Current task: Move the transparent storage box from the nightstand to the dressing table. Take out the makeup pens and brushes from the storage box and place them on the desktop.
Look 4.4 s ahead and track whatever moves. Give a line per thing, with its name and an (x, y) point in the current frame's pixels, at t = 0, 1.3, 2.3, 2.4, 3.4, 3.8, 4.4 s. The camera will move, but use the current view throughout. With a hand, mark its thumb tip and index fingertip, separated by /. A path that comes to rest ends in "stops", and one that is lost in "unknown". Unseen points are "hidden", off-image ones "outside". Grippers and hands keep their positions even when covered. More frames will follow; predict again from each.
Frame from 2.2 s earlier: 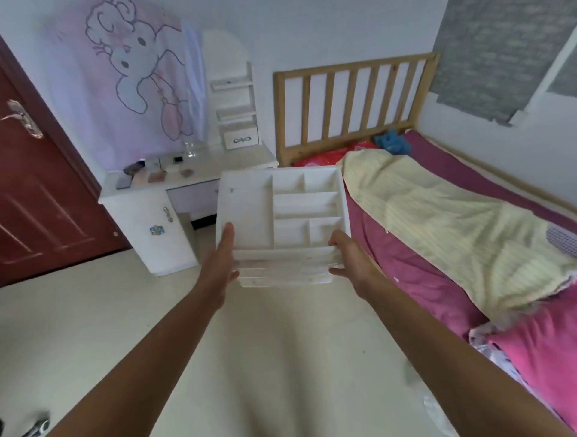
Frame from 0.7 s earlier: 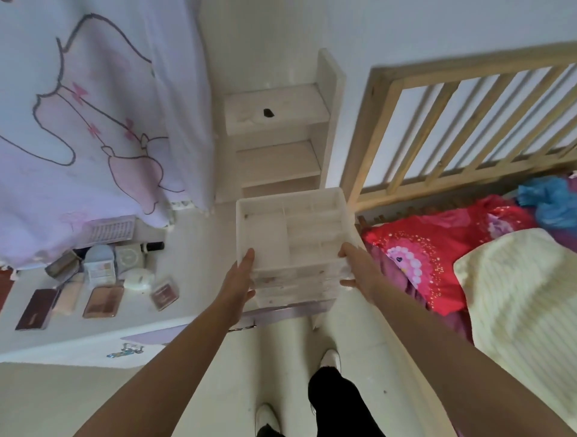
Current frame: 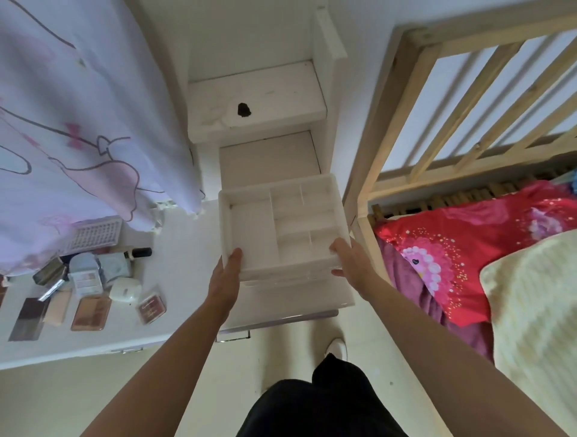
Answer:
clear upper drawer: (288, 275) (288, 276) (289, 276) (290, 274) (295, 303) (295, 308) (295, 308)
long black makeup pencil: hidden hidden hidden hidden (273, 329) (273, 329) (274, 298)
pink lip gloss tube: hidden hidden hidden hidden (291, 303) (291, 303) (293, 290)
left hand: (237, 250)/(236, 251) (230, 267)/(231, 240) (238, 270)/(238, 276) (238, 271)/(237, 271) (234, 272)/(235, 270) (238, 271)/(238, 275) (238, 269)/(238, 272)
right hand: (332, 244)/(328, 248) (303, 280)/(301, 279) (293, 264)/(287, 277) (291, 261)/(287, 270) (293, 327)/(296, 331) (303, 327)/(314, 351) (303, 300)/(303, 285)

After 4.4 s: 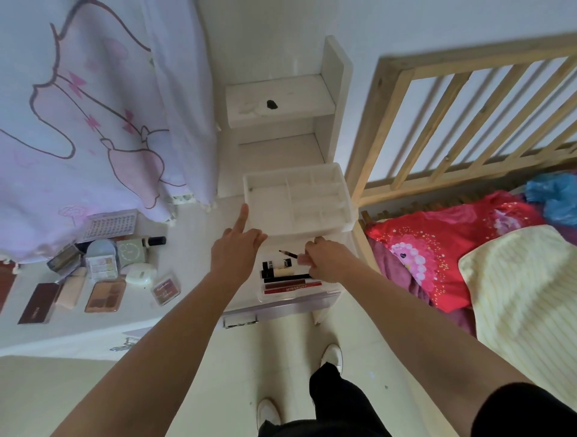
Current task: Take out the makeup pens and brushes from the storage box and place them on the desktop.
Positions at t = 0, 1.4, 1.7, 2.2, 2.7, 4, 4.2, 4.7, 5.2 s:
long black makeup pencil: (293, 256) (323, 193) (245, 163) (197, 225) (195, 255) stops
black makeup pen: (288, 278) (288, 278) (288, 278) (288, 278) (288, 278) (288, 278) (288, 278) (295, 257) (319, 234)
red makeup pencil: (293, 287) (293, 287) (293, 287) (293, 287) (293, 287) (293, 287) (293, 287) (299, 262) (329, 242)
brown makeup pen with silver cap: (286, 284) (294, 220) (182, 187) (161, 243) (187, 245) stops
black lip gloss cap with applicator: (268, 274) hidden hidden (163, 264) (174, 262) (185, 261) stops
pink lip gloss tube: (305, 259) (337, 199) (259, 169) (193, 215) (201, 241) (198, 246) stops
left hand: (262, 233)/(260, 240) (292, 234)/(287, 230) (195, 200)/(191, 205) (170, 243)/(166, 251) (173, 252)/(168, 249) (270, 230)/(270, 213) (272, 233)/(271, 219) (273, 234)/(272, 219) (258, 215)/(263, 220)
right hand: (314, 266)/(313, 255) (335, 209)/(336, 209) (256, 178)/(262, 177) (195, 223)/(195, 219) (194, 238)/(202, 241) (313, 234)/(307, 241) (311, 266)/(306, 260) (313, 263)/(304, 252) (331, 245)/(333, 252)

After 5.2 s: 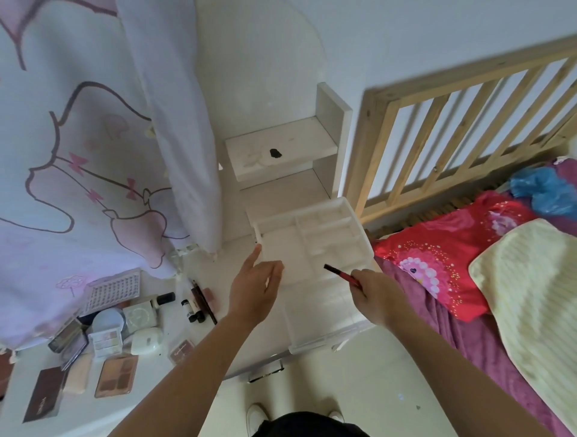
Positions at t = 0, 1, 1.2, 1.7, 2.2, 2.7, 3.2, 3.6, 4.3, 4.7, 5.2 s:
clear upper drawer: (329, 314) (329, 314) (329, 314) (329, 314) (329, 314) (329, 314) (327, 310) (321, 289) (321, 282) stops
black makeup pen: (341, 273) (236, 302) (224, 299) (225, 305) stops
red makeup pencil: (353, 281) (247, 315) (233, 316) (222, 309) (242, 323) stops
left hand: (279, 265)/(283, 268) (186, 349)/(188, 334) (187, 353)/(187, 334) (183, 342)/(181, 322) (189, 278)/(189, 264) (284, 293)/(276, 267) (292, 301)/(275, 267) (293, 302)/(266, 256) (281, 334)/(269, 319) (293, 329)/(268, 306) (294, 287)/(280, 298)
right hand: (355, 283)/(360, 291) (236, 309)/(241, 314) (230, 308)/(234, 302) (226, 322)/(230, 304) (231, 249)/(226, 241) (371, 283)/(390, 262) (368, 280)/(366, 285) (365, 242)/(354, 258) (358, 282)/(340, 291) (328, 294)/(321, 294) (324, 300)/(321, 302)

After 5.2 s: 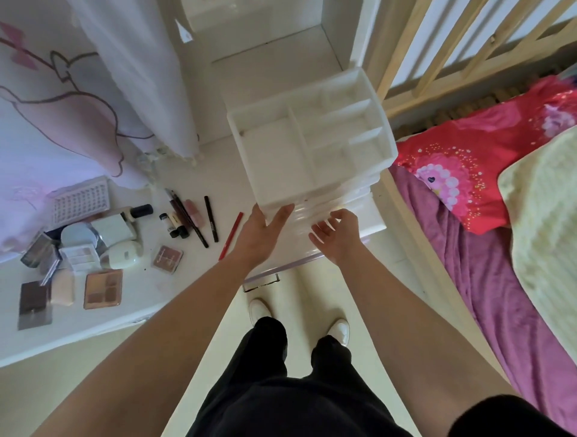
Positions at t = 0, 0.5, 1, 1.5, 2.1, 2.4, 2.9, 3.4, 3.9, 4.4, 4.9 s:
clear lower drawer: (320, 214) (334, 241) (334, 243) (332, 237) stops
black makeup pen: (211, 219) (211, 219) (211, 219) (211, 219) (211, 219) (211, 219) (211, 219) (211, 219) (197, 209) (191, 212) (191, 212)
red makeup pencil: (231, 236) (231, 236) (231, 236) (231, 236) (231, 236) (231, 236) (231, 236) (231, 236) (192, 254) (193, 241) (193, 241)
bunch of yellow makeup brushes: hidden (333, 249) (312, 249) (320, 235) (294, 234) (218, 224) (175, 182) (146, 211) stops
left hand: (291, 203)/(274, 214) (290, 207)/(274, 206) (287, 243)/(289, 268) (286, 244)/(290, 266) (250, 245)/(247, 246) (192, 259)/(181, 250) (150, 252)/(140, 234) (112, 262)/(112, 241) (118, 261)/(115, 234) (187, 243)/(178, 216) (267, 186)/(263, 189)
right hand: (328, 216)/(324, 218) (339, 250)/(345, 256) (324, 254)/(318, 235) (342, 235)/(335, 222) (303, 238)/(296, 227) (222, 230)/(227, 232) (177, 191)/(179, 190) (135, 193)/(137, 189) (182, 216)/(187, 201) (253, 240)/(252, 233) (358, 255)/(371, 257)

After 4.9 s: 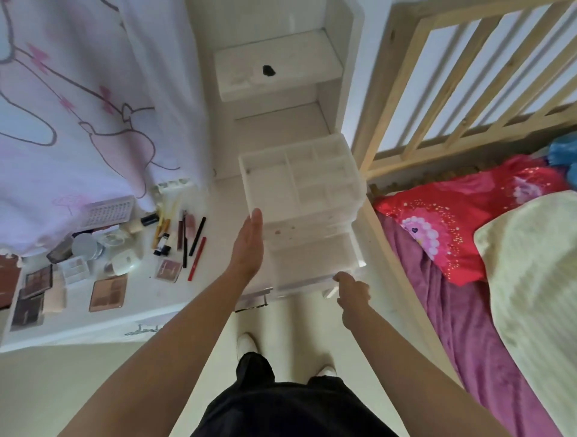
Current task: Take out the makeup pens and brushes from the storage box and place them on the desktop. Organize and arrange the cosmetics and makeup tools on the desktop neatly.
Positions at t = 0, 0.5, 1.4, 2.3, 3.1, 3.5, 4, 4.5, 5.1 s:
clear lower drawer: (316, 261) (309, 243) (312, 242) hidden hidden hidden hidden hidden hidden
cream lip gloss tube: hidden hidden hidden (161, 240) (159, 233) (145, 234) (135, 225) (121, 222) (122, 219)
black lip gloss cap with applicator: hidden hidden hidden (160, 248) (171, 240) (159, 237) (150, 228) (142, 226) (148, 227)
left hand: (258, 208)/(258, 214) (267, 211)/(266, 220) (184, 281)/(165, 260) (117, 277)/(122, 249) (126, 237)/(132, 233) (137, 220)/(139, 237) (125, 211)/(131, 230) (112, 206)/(116, 223) (112, 205)/(114, 221)
right hand: (334, 280)/(347, 285) (318, 256)/(320, 253) (255, 260)/(252, 263) (149, 249)/(168, 222) (164, 239)/(158, 236) (154, 227)/(148, 233) (145, 210)/(146, 236) (129, 228)/(143, 220) (143, 209)/(144, 223)

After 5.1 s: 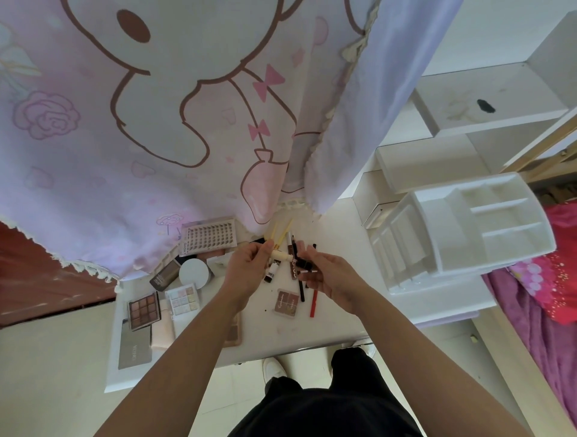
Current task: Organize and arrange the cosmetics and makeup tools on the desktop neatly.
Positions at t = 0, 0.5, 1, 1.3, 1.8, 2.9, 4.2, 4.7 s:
cream lip gloss tube: (281, 256) (282, 252) (284, 243) (309, 246) (335, 233) stops
black lip gloss cap with applicator: (304, 264) (309, 260) (343, 258) (355, 252) (357, 249) (349, 225) stops
left hand: (271, 240)/(274, 258) (271, 237)/(278, 251) (281, 252)/(278, 253) (308, 257)/(308, 248) (336, 235)/(332, 231) (319, 245)/(316, 229) (291, 232)/(301, 252) (290, 232)/(304, 254)
right hand: (306, 246)/(295, 258) (306, 263)/(301, 252) (336, 265)/(339, 250) (349, 260)/(350, 252) (351, 254)/(354, 249) (353, 255)/(356, 242) (313, 248)/(304, 253) (308, 253)/(309, 246)

